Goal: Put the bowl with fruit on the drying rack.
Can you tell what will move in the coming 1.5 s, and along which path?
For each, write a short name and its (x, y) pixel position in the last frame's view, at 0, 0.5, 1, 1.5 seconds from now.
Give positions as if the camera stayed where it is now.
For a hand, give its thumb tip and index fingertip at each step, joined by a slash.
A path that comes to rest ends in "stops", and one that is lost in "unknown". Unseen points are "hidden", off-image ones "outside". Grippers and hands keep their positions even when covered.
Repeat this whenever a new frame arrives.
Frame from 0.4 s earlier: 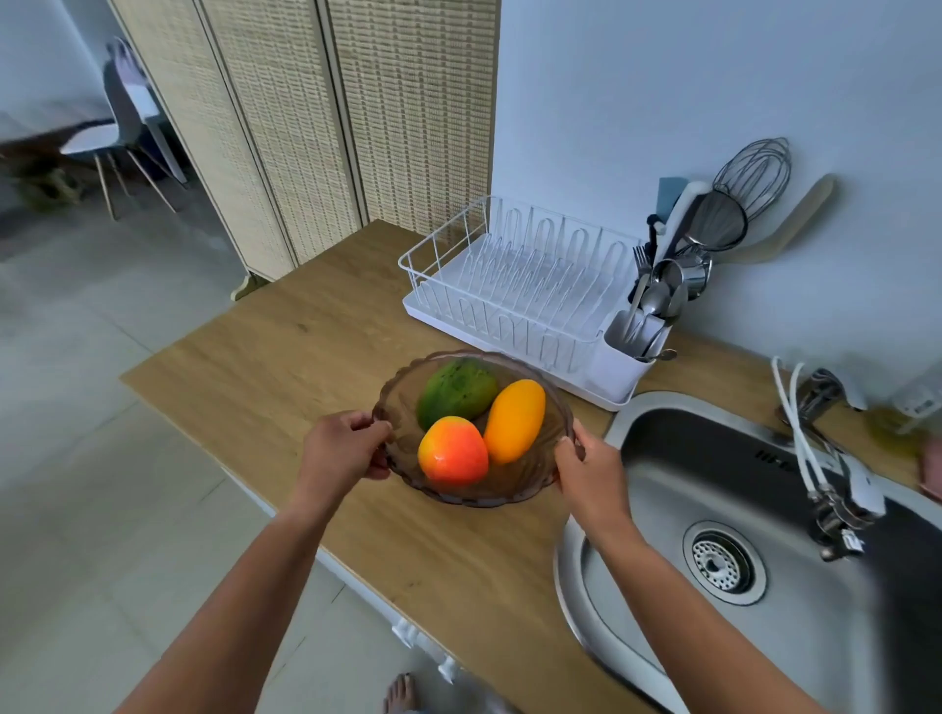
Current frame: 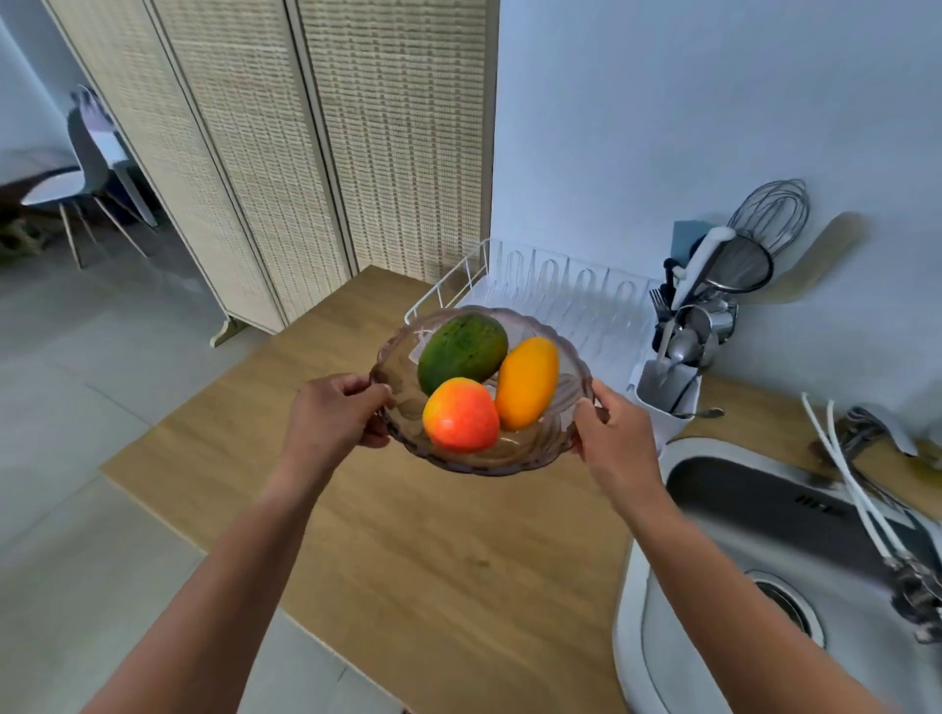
glass bowl with three fruits: (483, 390) (534, 293) (548, 287) (548, 289)
left hand: (385, 394)/(391, 399) (465, 293)/(469, 298) (499, 286)/(492, 300) (482, 280)/(491, 280)
right hand: (579, 397)/(564, 402) (616, 309)/(608, 325) (631, 289)/(618, 297) (627, 301)/(635, 289)

